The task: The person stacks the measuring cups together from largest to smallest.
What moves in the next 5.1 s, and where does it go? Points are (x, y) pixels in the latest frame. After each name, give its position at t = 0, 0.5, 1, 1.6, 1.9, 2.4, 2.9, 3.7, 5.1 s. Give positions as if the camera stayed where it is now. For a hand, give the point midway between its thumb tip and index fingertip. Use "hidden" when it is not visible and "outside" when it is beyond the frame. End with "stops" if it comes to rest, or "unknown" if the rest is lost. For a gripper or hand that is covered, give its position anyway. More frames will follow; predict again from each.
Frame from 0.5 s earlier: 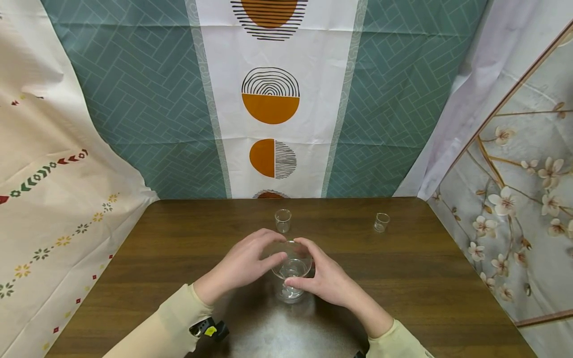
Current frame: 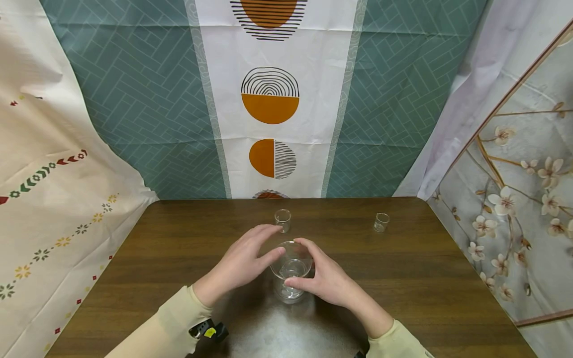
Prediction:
left hand: (281, 240) (280, 238) (277, 234) (277, 232) stops

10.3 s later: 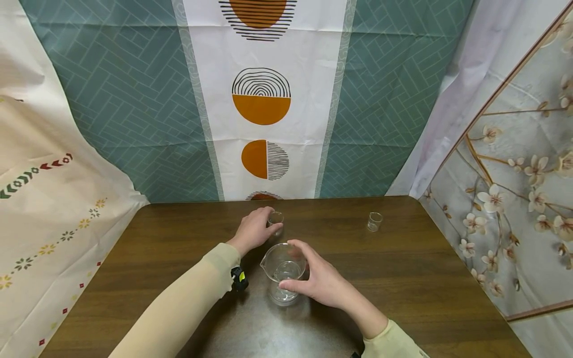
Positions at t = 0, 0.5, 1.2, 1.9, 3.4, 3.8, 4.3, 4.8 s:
small clear glass measuring cup: (276, 222) (274, 222) (273, 223) (268, 223) (266, 230) (273, 241) (280, 256) (283, 259)
left hand: (275, 219) (274, 221) (272, 221) (267, 221) (266, 229) (274, 241) (281, 256) (285, 262)

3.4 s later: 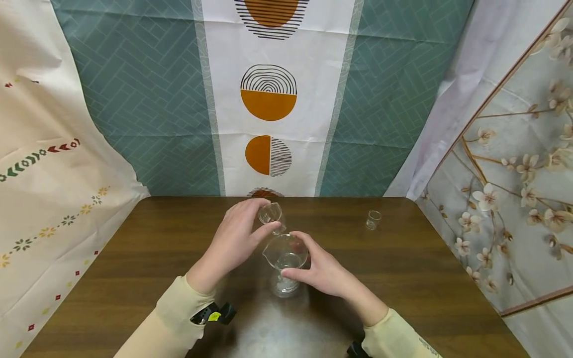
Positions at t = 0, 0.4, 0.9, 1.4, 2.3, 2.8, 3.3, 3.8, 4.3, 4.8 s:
small clear glass measuring cup: (272, 217) (279, 227) (286, 241) (289, 246) (290, 251) (290, 253) (289, 255) (288, 256) stops
left hand: (272, 216) (280, 228) (286, 243) (290, 249) (293, 253) (294, 255) (294, 257) stops

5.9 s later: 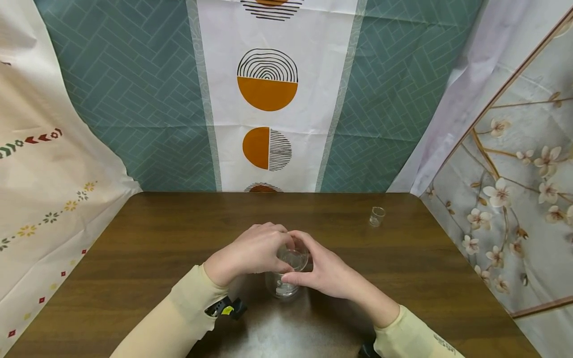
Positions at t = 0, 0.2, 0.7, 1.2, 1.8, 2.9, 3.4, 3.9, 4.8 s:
left hand: (291, 265) (289, 265) (289, 265) (289, 265) (289, 263) (283, 253) (279, 250) (280, 253) (281, 256)

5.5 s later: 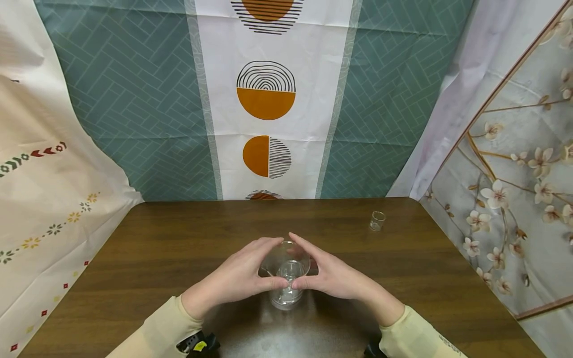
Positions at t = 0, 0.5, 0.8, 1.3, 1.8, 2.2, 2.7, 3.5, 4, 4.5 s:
right hand: (289, 259) (289, 258) (290, 259) (294, 257) (299, 254) (306, 251) (316, 242) (339, 232) (352, 223) (363, 217)

